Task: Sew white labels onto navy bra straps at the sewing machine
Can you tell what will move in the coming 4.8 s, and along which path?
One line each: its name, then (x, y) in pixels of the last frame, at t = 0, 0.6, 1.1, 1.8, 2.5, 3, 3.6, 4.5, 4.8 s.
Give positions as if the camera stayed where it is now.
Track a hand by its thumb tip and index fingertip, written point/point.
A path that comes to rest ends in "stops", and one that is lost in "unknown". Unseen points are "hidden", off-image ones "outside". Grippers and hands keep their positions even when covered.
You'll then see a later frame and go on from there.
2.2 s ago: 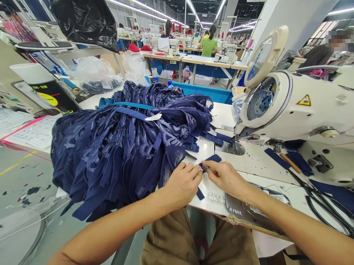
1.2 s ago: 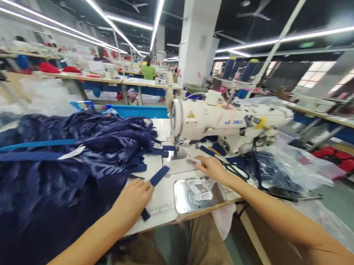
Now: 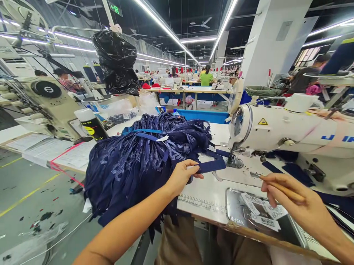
navy bra strap: (211, 166) (208, 162) (208, 160) (208, 158) (207, 162) (213, 166) (207, 151) (230, 182) (230, 183)
wooden-handled awl: (283, 190) (217, 176) (214, 174) (214, 172) (218, 168) (227, 165) (244, 231) (307, 198) (307, 198)
left hand: (202, 168)/(200, 168) (199, 166)/(196, 167) (199, 166)/(197, 166) (200, 165)/(197, 165) (211, 165)/(208, 167) (208, 168)/(205, 171) (203, 154)/(206, 157) (219, 190)/(216, 175) (217, 184)/(216, 186)
right hand: (269, 188)/(263, 181) (223, 183)/(208, 171) (221, 181)/(205, 167) (220, 180)/(205, 166) (212, 168)/(207, 165) (221, 163)/(224, 175) (246, 238)/(254, 261) (237, 182)/(235, 185) (238, 181)/(234, 183)

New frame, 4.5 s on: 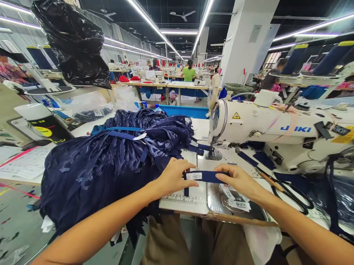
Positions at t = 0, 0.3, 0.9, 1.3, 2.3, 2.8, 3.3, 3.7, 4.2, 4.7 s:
navy bra strap: (209, 177) (209, 177) (213, 171) (230, 168) (215, 165) (216, 164) (216, 163) (210, 161) (208, 162) (209, 160)
small white label: (194, 176) (198, 179) (202, 171) (220, 169) hidden hidden hidden hidden (202, 156) (204, 153)
left hand: (199, 186)/(197, 171) (198, 180)/(197, 182) (204, 171)/(200, 176) (223, 168)/(216, 169) (205, 167)/(202, 167) (206, 166)/(202, 167) (205, 165)/(202, 166) (205, 165)/(203, 165) (204, 165)/(202, 166) (205, 162)/(205, 163)
right hand: (215, 176)/(214, 178) (216, 175)/(213, 177) (218, 169)/(215, 170) (233, 165)/(232, 168) (214, 156)/(214, 159) (215, 152)/(215, 154) (226, 149)/(224, 151) (217, 165)/(210, 165) (217, 166)/(209, 168) (220, 166)/(210, 165)

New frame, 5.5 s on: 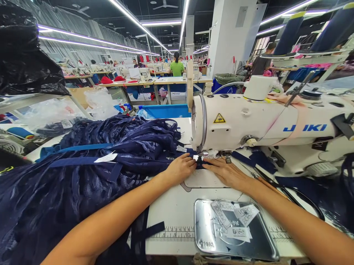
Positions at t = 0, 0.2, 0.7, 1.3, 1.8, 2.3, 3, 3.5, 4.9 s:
navy bra strap: (200, 163) (200, 163) (200, 163) (200, 163) (200, 162) (201, 160) (185, 147) (185, 159) (177, 190)
small white label: (196, 158) (195, 157) (195, 157) (196, 157) hidden hidden hidden hidden (188, 197)
left hand: (194, 168)/(196, 167) (194, 168)/(196, 166) (194, 168)/(196, 166) (194, 168)/(196, 166) (193, 165)/(195, 165) (192, 160)/(193, 159) (175, 147)/(175, 151) (190, 173)/(183, 174) (180, 191)/(182, 196)
right hand: (214, 168)/(202, 166) (215, 168)/(203, 166) (216, 167)/(203, 166) (219, 167)/(203, 165) (216, 164)/(202, 161) (217, 161)/(209, 160) (229, 171)/(232, 173) (228, 174)/(225, 177) (212, 182)/(214, 187)

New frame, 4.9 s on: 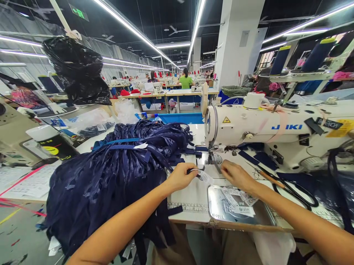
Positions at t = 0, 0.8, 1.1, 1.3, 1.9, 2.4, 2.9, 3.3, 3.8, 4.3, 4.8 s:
navy bra strap: (195, 172) (201, 167) (200, 166) (200, 169) (189, 165) (190, 160) (185, 160) (185, 161) (185, 161) (189, 160) (186, 159)
small white label: (204, 177) (189, 180) (187, 179) (187, 183) (179, 186) (188, 184) (187, 183) (191, 185) (188, 186) (187, 183) (186, 180)
left hand: (197, 172)/(199, 176) (194, 180)/(190, 183) (192, 177)/(188, 181) (183, 182)/(186, 182) (184, 177)/(185, 179) (190, 172)/(187, 179) (187, 171)/(184, 178) (190, 173)/(185, 181) (189, 174)/(186, 180) (188, 171)/(186, 177) (188, 170)/(185, 175)
right hand: (221, 170)/(223, 174) (204, 164)/(208, 170) (203, 163)/(207, 170) (201, 167)/(206, 176) (188, 160)/(195, 168) (194, 175)/(197, 178) (195, 172)/(193, 175) (199, 169)/(199, 178) (199, 176)/(198, 174) (203, 204)/(202, 212) (283, 189)/(288, 194)

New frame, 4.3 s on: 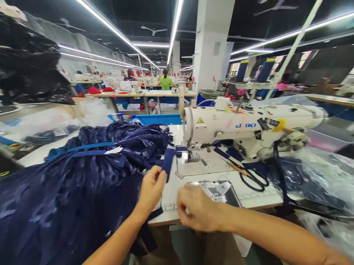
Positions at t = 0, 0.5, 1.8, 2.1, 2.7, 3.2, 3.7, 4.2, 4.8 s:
navy bra strap: (168, 162) (165, 161) (169, 164) (168, 164) (167, 165) (169, 165) (166, 166) (171, 169) (170, 167)
large black scissors: (247, 173) (247, 176) (235, 177) (206, 182) (195, 181) (199, 182) (208, 178) (240, 177) (233, 183)
left hand: (167, 173)/(165, 179) (167, 172)/(165, 178) (171, 175)/(168, 173) (171, 177)/(167, 174) (170, 177)/(166, 176) (171, 177)/(167, 176) (164, 177)/(158, 169) (171, 180)/(167, 177) (168, 187)/(167, 177)
right hand: (182, 203)/(181, 211) (248, 178)/(251, 182) (236, 183)/(238, 178) (207, 186)/(211, 176) (199, 184)/(204, 178) (203, 186)/(206, 177) (213, 184)/(217, 178) (244, 176)/(248, 179) (166, 170)/(174, 177)

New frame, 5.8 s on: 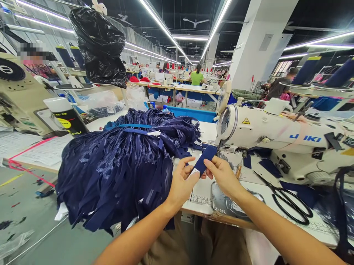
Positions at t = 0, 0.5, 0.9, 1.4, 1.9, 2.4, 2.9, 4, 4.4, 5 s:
navy bra strap: (206, 158) (200, 157) (197, 158) (197, 159) (196, 159) (191, 158) (194, 160) (202, 160) (202, 160) (199, 160)
left hand: (201, 174)/(198, 161) (197, 169)/(195, 174) (197, 171)/(195, 178) (196, 171)/(195, 175) (196, 173)/(195, 179) (192, 170)/(191, 174) (194, 173)/(192, 179) (200, 179)/(201, 177) (198, 179)/(200, 178) (200, 174)/(195, 181)
right hand: (203, 159)/(208, 169) (207, 171)/(204, 175) (205, 170)/(202, 175) (212, 166)/(211, 172) (204, 171)/(202, 179) (209, 168)/(206, 171) (203, 170)/(201, 181) (200, 167)/(206, 179) (201, 166)/(207, 178) (203, 170)/(204, 177)

